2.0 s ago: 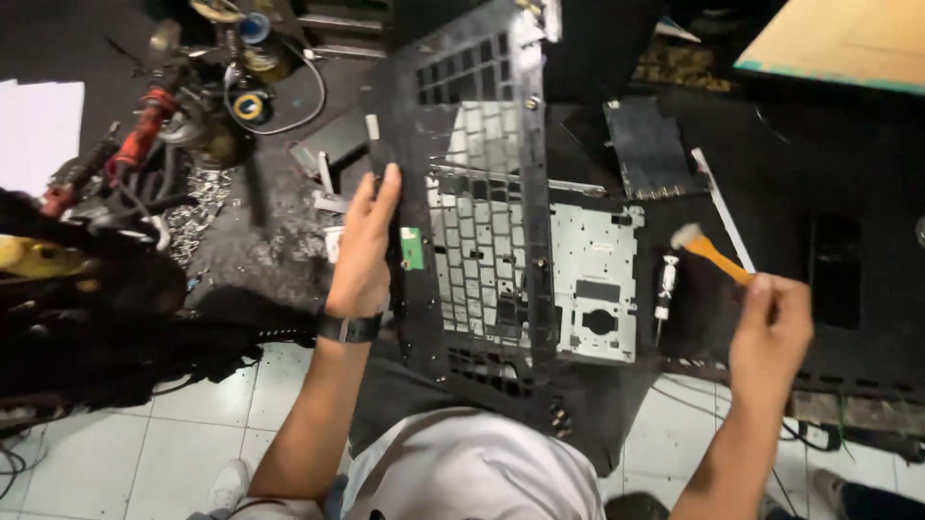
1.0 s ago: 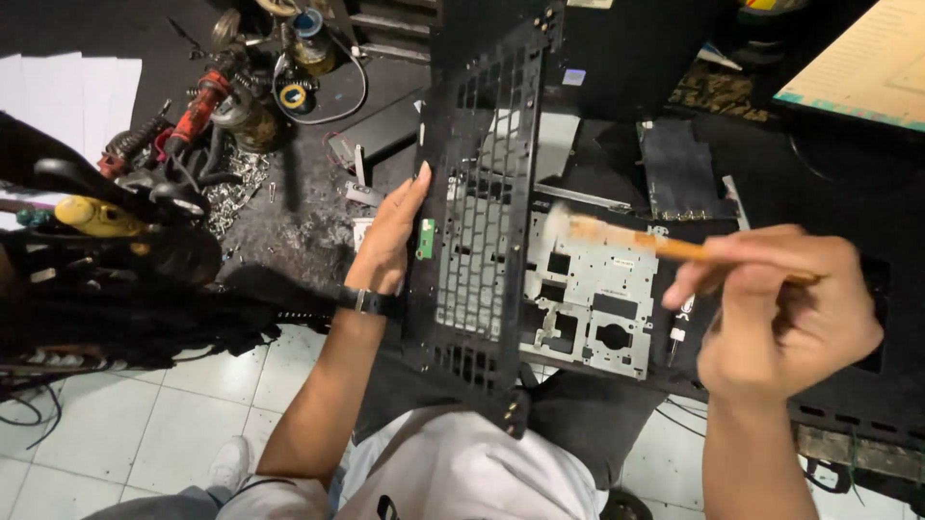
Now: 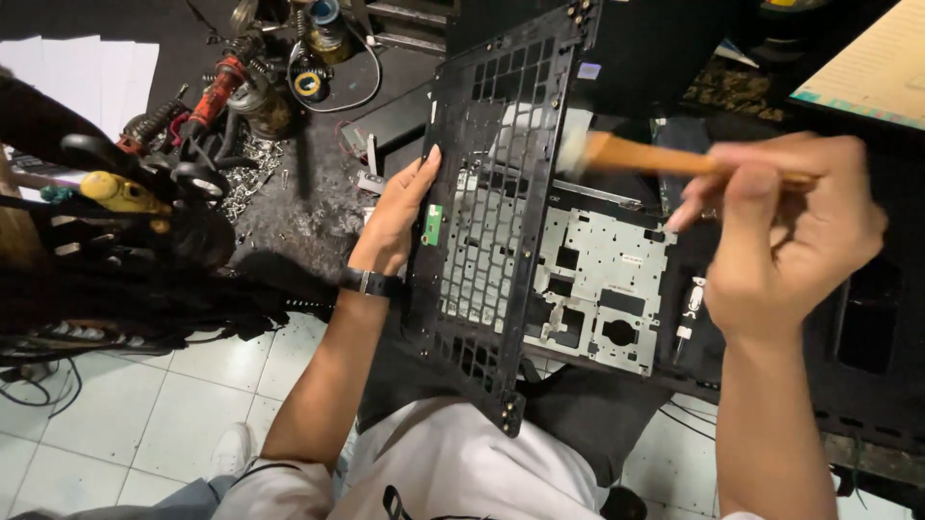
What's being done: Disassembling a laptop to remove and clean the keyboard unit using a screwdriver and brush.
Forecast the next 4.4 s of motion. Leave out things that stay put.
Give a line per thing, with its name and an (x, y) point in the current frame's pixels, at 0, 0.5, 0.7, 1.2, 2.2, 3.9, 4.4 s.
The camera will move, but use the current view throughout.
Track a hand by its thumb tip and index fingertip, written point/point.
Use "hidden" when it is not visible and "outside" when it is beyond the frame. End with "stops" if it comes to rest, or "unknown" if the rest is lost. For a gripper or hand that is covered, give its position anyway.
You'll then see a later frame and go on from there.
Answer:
black plastic laptop keyboard frame: (491, 217) (476, 215) (495, 222) (487, 217) (479, 212) (396, 306) (469, 313)
silver metal keyboard backing plate: (556, 277) (556, 277) (556, 277) (556, 277) (556, 277) (587, 198) (601, 194)
small orange-handled brush: (679, 162) (592, 312) (677, 152) (639, 194) (692, 288) (770, 254) (829, 299)
left hand: (439, 151)/(463, 151) (429, 153)/(454, 160) (443, 154)/(469, 156) (438, 156)/(465, 155) (403, 168)/(438, 163) (355, 332)/(383, 321) (402, 334)/(407, 295)
right hand: (754, 158)/(737, 159) (650, 270)/(629, 303) (750, 152)/(724, 151) (703, 165)/(706, 196) (776, 205)/(748, 250) (638, 207)/(653, 231) (653, 237)/(671, 248)

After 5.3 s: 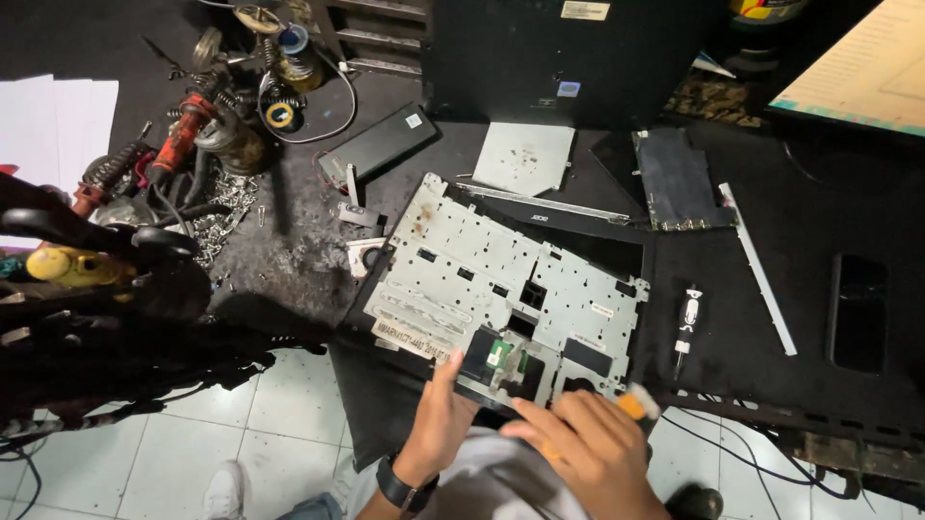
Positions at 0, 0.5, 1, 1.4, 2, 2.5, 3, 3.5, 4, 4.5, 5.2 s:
black plastic laptop keyboard frame: (488, 311) (479, 299) (529, 376) (555, 354) (590, 362) (641, 349) (595, 317) (538, 304) (513, 296) (522, 291) (525, 287)
silver metal keyboard backing plate: (503, 296) (487, 293) (533, 372) (554, 350) (585, 359) (642, 346) (595, 315) (536, 302) (515, 294) (529, 289) (533, 284)
small orange-handled brush: (626, 409) (668, 391) (698, 403) (719, 412) (766, 414) (812, 417) (762, 353) (681, 322) (654, 311) (651, 296) (710, 328)
small laptop cooling fan: (367, 257) (367, 257) (367, 257) (367, 257) (367, 257) (367, 258) (361, 260) (353, 263) (345, 266) stops
silver folding multi-tool: (358, 215) (358, 215) (358, 215) (358, 215) (358, 215) (358, 215) (322, 227) stops
left hand: (466, 383)/(451, 385) (417, 352)/(457, 330) (347, 322)/(391, 294) (422, 288)/(417, 276) (462, 285)/(453, 243) (450, 256)/(459, 227) (370, 245)/(405, 205) (422, 240)/(411, 204) (430, 251)/(421, 208) (448, 251)/(429, 202) (447, 252)/(427, 200)
right hand: (510, 422)/(522, 398) (636, 351)/(633, 374) (683, 375)/(683, 363) (685, 366)/(697, 365) (715, 366)/(710, 343) (772, 363)/(761, 354) (714, 313)/(736, 317) (644, 294)/(669, 289) (620, 292)/(641, 272) (607, 284)/(651, 252) (611, 272)/(643, 238)

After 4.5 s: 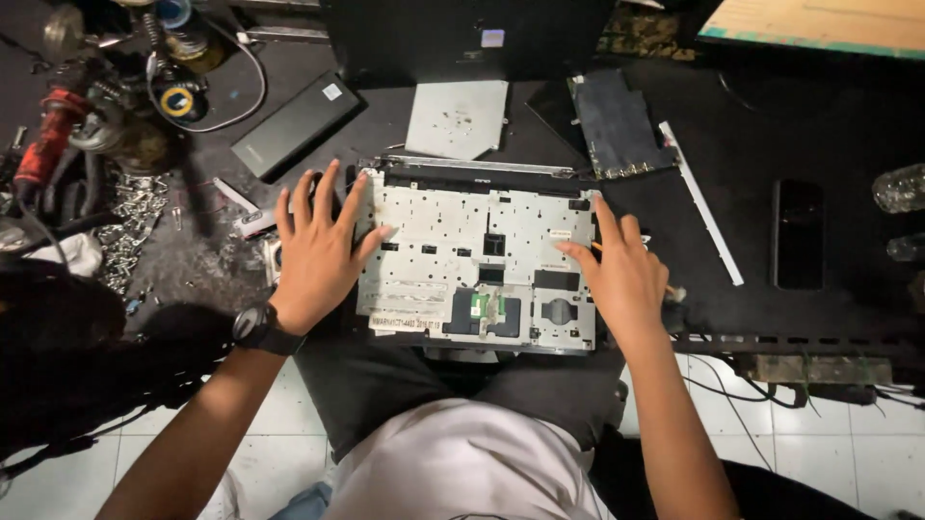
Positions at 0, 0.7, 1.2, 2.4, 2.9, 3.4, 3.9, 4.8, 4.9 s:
black plastic laptop keyboard frame: (474, 263) (478, 257) (480, 260) (480, 259) (484, 257) stops
small orange-handled brush: (604, 250) (664, 275) (663, 278) (668, 278) (523, 227) (377, 175) (383, 166) (393, 150) (393, 150)
left hand: (391, 231)/(363, 181) (391, 232)/(361, 179) (390, 229)/(360, 177) (383, 209)/(362, 177) (366, 185)/(345, 171) (372, 176)/(356, 162) (377, 180)/(361, 162) (373, 175)/(369, 154) (372, 174)/(369, 155)
right hand: (560, 244)/(601, 205) (563, 231)/(592, 192) (562, 230)/(594, 193) (564, 234)/(596, 188) (490, 219)/(469, 219) (390, 182)/(387, 179) (389, 175)/(386, 171) (382, 179)/(391, 156) (381, 178)/(392, 157)

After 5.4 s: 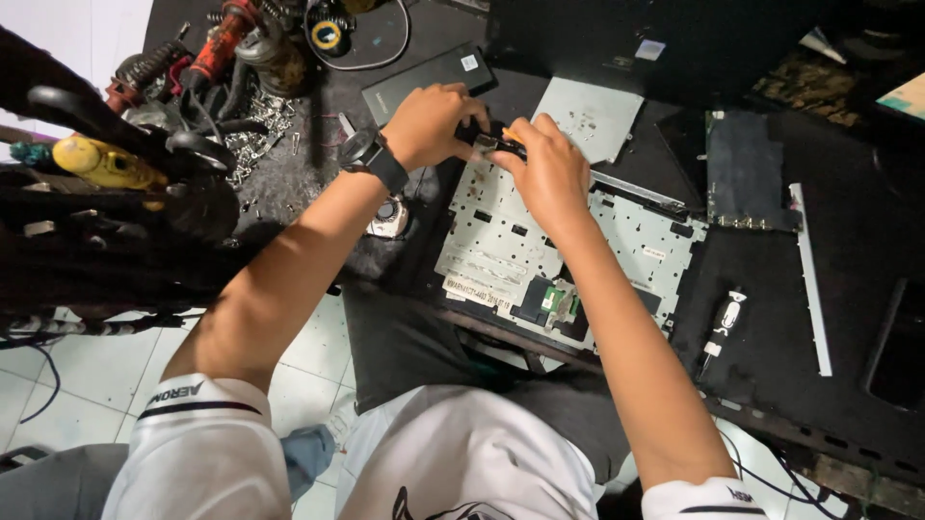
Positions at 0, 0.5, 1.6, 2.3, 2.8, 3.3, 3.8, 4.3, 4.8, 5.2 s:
small orange-handled brush: (512, 136) (705, 271) (677, 282) (678, 280) (678, 279) (680, 280) (679, 279) (679, 279) (726, 282) (768, 285)
left hand: (478, 159)/(482, 128) (481, 166)/(484, 138) (556, 288)/(573, 246) (558, 289)/(574, 246) (559, 290)/(575, 245) (555, 291)/(571, 244) (555, 289)/(571, 243) (555, 289)/(571, 244) (553, 287)/(572, 246) (559, 110)/(567, 107)
right hand: (494, 155)/(513, 139) (669, 257)/(695, 250) (662, 268)/(694, 248) (666, 267)/(699, 246) (663, 269)/(694, 245) (659, 268)/(693, 249) (660, 265)/(694, 248) (661, 265)/(695, 248) (779, 276)/(783, 249) (759, 292)/(767, 299)

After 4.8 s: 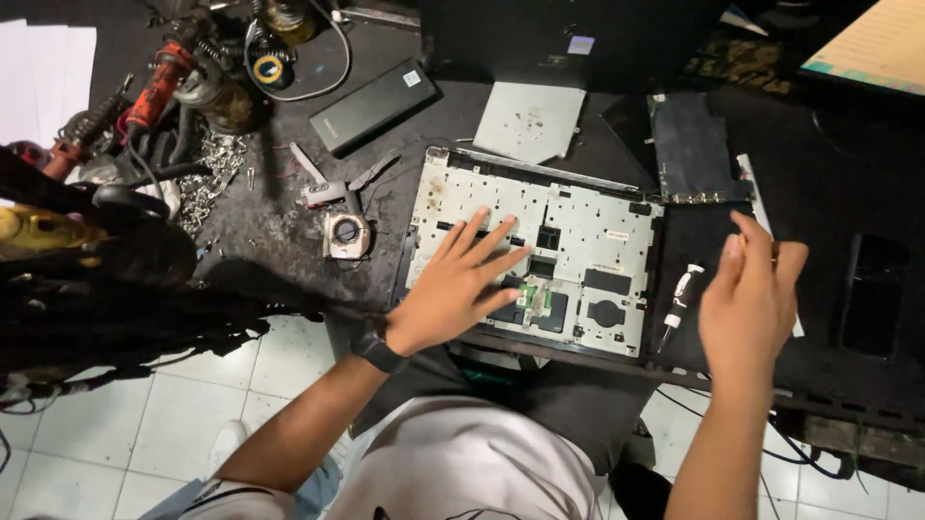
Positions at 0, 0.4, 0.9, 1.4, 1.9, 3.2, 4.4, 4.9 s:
small orange-handled brush: (686, 260) (725, 257) (749, 278) stops
black and white screwdriver: (679, 299) (679, 299) (674, 294) (672, 292) (708, 296) (682, 337) (722, 191) (710, 191)
left hand: (518, 287)/(530, 245) (502, 116)/(509, 112) (505, 106)/(505, 117) (494, 101)/(502, 103) (529, 210)/(529, 211) (567, 305)/(559, 296) (573, 310)/(588, 267) (573, 309)/(588, 270)
right hand: (730, 248)/(731, 220) (716, 265)/(725, 271) (680, 276)/(690, 290) (667, 276)/(684, 288) (728, 284)/(716, 285) (637, 323)/(746, 370) (704, 193)/(783, 183) (689, 193)/(760, 178)

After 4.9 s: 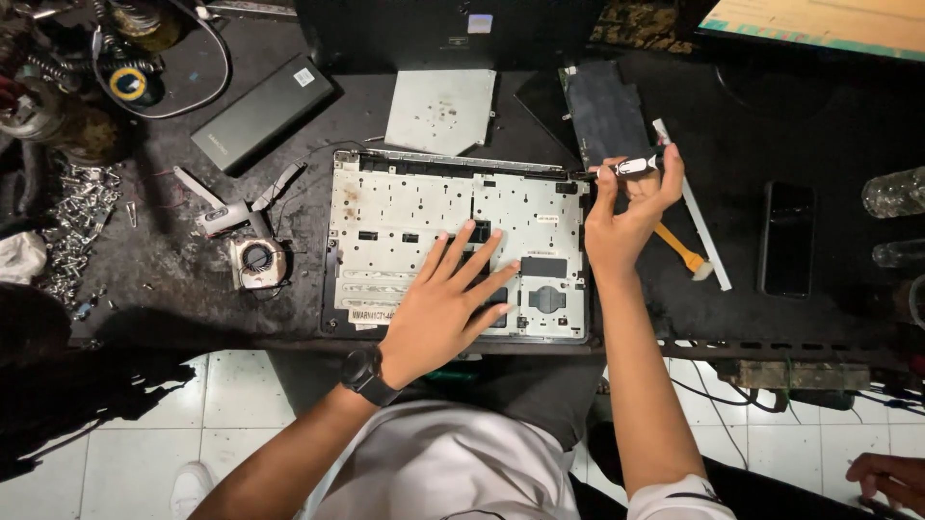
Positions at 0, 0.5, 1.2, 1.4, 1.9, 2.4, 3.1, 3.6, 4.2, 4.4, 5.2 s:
right hand: (610, 169)/(673, 147) (613, 173)/(664, 143) (603, 169)/(665, 145) (608, 168)/(673, 143) (598, 172)/(665, 149) (600, 170)/(664, 144) (600, 168)/(666, 145) (603, 172)/(659, 143) (601, 170)/(651, 143) stops

